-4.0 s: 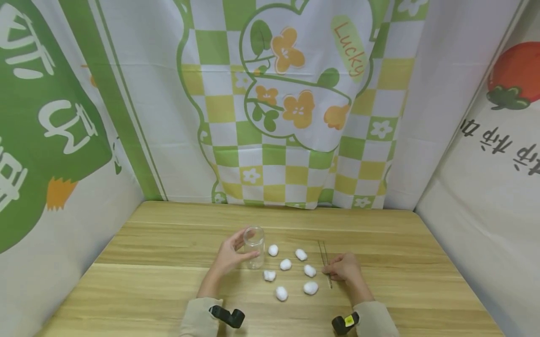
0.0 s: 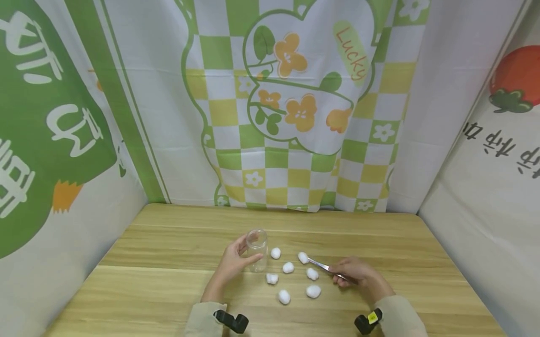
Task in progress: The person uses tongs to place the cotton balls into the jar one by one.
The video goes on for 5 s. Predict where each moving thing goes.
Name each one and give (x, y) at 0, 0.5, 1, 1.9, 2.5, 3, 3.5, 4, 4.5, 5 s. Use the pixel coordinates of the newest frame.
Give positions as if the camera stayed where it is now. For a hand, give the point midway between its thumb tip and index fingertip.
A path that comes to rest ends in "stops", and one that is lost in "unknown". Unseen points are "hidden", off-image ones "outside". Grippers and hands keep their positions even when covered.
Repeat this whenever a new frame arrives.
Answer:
metal tongs: (330, 270) (329, 271) (327, 268) (324, 262) (322, 258) (319, 252) (314, 250) (306, 247) (299, 246) (293, 244)
white cotton ball: (303, 257) (303, 258) (304, 256) (301, 250) (297, 246) (293, 241) (288, 239) (280, 235) (272, 234) (267, 232)
right hand: (320, 270) (316, 269) (316, 268) (315, 263) (313, 260) (311, 255) (307, 254) (299, 251) (292, 250) (287, 248)

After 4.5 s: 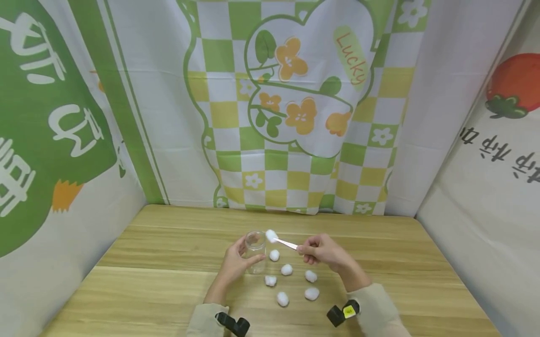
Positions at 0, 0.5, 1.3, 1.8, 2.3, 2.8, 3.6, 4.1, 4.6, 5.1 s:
metal tongs: (298, 247) (293, 246) (284, 246) (283, 245) (285, 245) (290, 247) (292, 253) (294, 257) stops
white cotton ball: (272, 236) (267, 233) (258, 236) (256, 244) (255, 265) stops
right hand: (291, 252) (286, 250) (278, 250) (278, 250) (280, 250) (285, 252) (287, 256) (287, 259) stops

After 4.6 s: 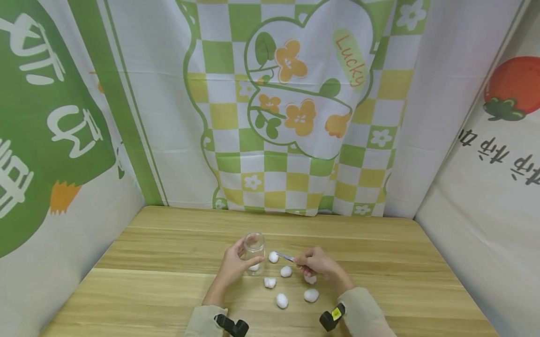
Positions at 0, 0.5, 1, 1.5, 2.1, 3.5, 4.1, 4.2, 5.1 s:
white cotton ball: (273, 256) (273, 256) (273, 256) (274, 257) (274, 256) (275, 249) (276, 245) (276, 245) (275, 238)

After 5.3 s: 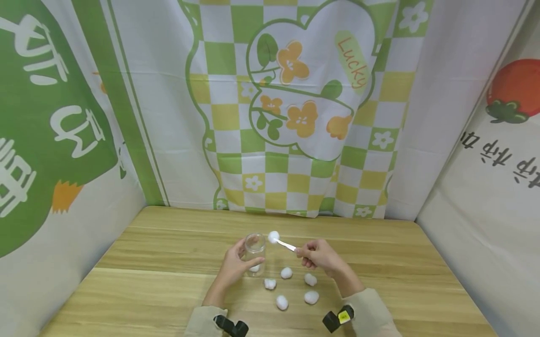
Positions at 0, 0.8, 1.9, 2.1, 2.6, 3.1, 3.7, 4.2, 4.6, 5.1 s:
metal tongs: (296, 250) (293, 248) (287, 250) (286, 251) (284, 250) (288, 251) (291, 255) (294, 262) (296, 266) (298, 273)
white cotton ball: (273, 237) (270, 234) (262, 238) (262, 239) (258, 266) stops
right hand: (289, 253) (286, 252) (281, 255) (280, 255) (280, 255) (283, 255) (287, 260) (289, 266) (292, 270) (293, 275)

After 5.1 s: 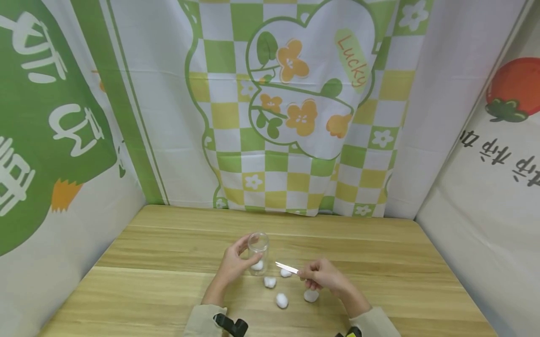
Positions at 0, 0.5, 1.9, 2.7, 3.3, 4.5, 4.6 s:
metal tongs: (298, 271) (297, 279) (294, 289) (291, 288) (293, 285) (303, 271) (304, 269)
white cotton ball: (270, 282) (270, 282) (269, 282) (268, 281) (269, 278) (278, 261) (279, 258)
right hand: (292, 274) (292, 281) (288, 291) (286, 289) (287, 287) (298, 273) (299, 272)

